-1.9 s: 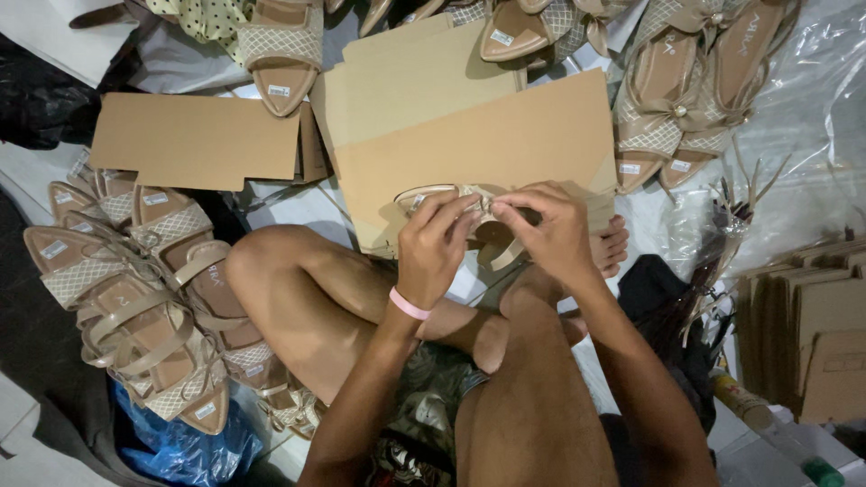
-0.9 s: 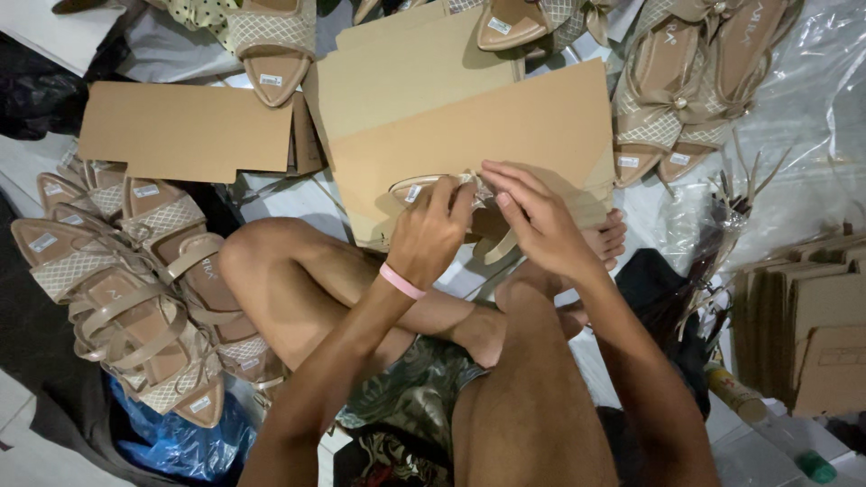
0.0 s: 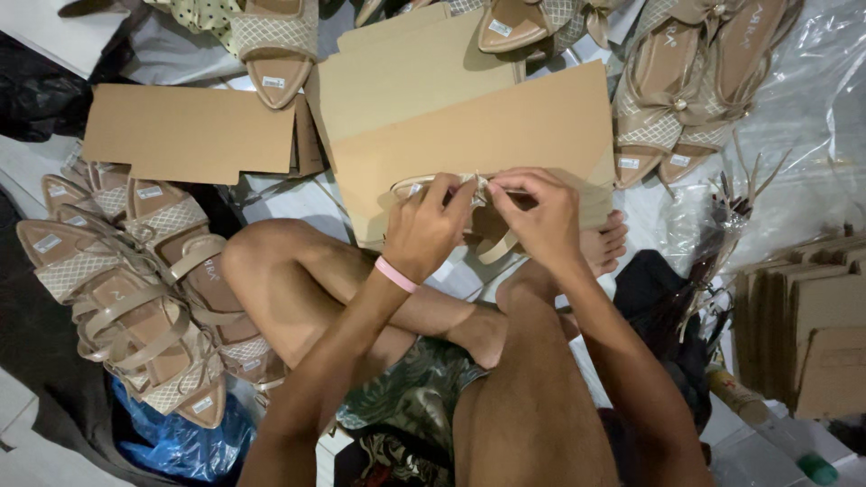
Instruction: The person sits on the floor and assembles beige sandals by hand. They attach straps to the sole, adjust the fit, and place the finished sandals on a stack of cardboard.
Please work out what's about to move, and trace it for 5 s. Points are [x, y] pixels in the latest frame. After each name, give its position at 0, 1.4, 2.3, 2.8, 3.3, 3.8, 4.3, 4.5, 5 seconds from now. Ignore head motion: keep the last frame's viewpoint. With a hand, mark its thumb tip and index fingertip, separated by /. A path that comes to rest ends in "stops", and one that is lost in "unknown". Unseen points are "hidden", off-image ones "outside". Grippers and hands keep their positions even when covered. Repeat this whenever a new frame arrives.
beige sandal with woven strap: [479, 206] [470, 216] [472, 220] [473, 218] [476, 217] [461, 224] stops
left hand: [461, 210]/[470, 183] [464, 196]/[461, 192] [454, 204]/[454, 202] [452, 195]/[448, 193] [448, 230]/[442, 210] [414, 239]/[431, 220] [429, 275]/[440, 243] [399, 250]/[432, 224] [433, 242]/[423, 240]
right hand: [496, 189]/[498, 180] [486, 216]/[491, 208] [476, 227]/[484, 223] [481, 222]/[489, 222] [502, 214]/[513, 196] [460, 216]/[460, 203] [463, 236]/[459, 196] [474, 241]/[471, 196] [479, 232]/[459, 205]

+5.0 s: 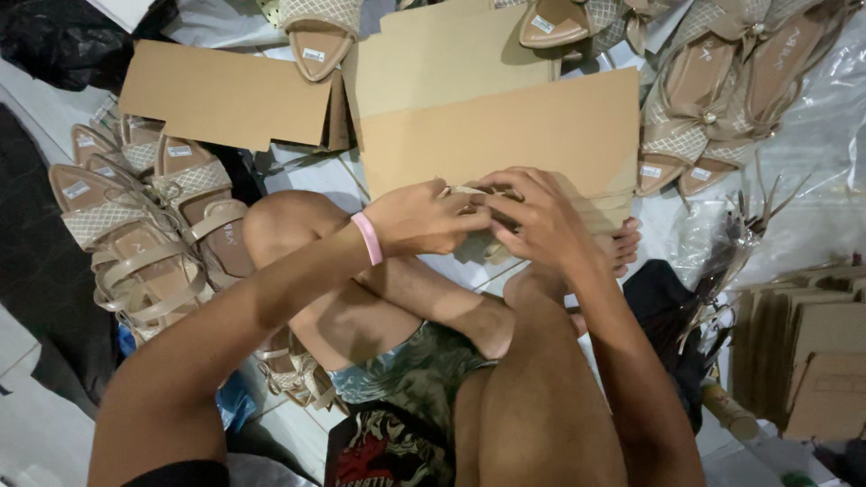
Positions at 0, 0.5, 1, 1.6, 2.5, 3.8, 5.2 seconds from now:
left hand: [449, 231]/[439, 228] [465, 236]/[480, 237] [420, 230]/[456, 209] [445, 229]/[453, 224] [435, 241]/[448, 227] [450, 235]/[453, 221] [455, 224]/[454, 216]
right hand: [496, 225]/[480, 196] [492, 222]/[477, 209] [482, 222]/[476, 195] [487, 212]/[477, 197] stops

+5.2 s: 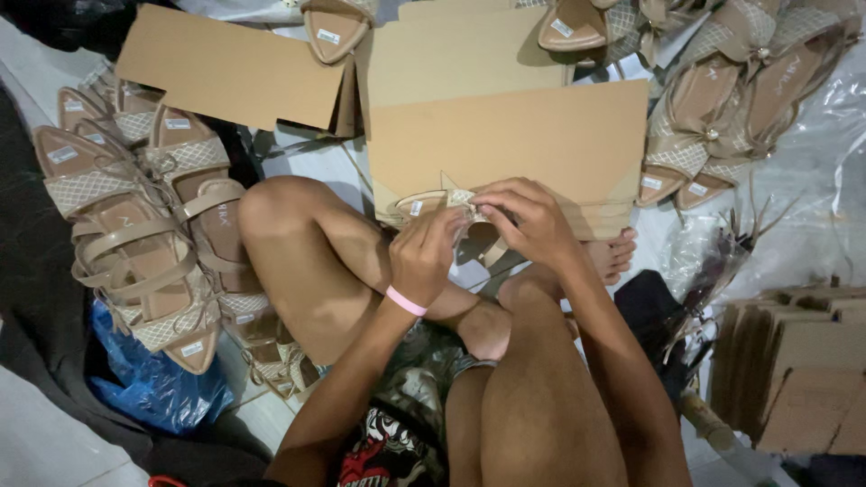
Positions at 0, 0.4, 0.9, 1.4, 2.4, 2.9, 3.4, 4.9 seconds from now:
left hand: [456, 221]/[457, 213] [451, 224]/[455, 210] [454, 228]/[461, 215] [462, 218]/[452, 200] [462, 213]/[456, 192] [459, 222]/[455, 200] [444, 224]/[452, 213] [449, 219]/[456, 206]
right hand: [483, 209]/[478, 199] [483, 210]/[480, 200] [483, 208]/[480, 199] [485, 210]/[482, 198] [485, 210]/[484, 202] [482, 210]/[480, 210] [487, 207]/[485, 202] [514, 209]/[493, 202]

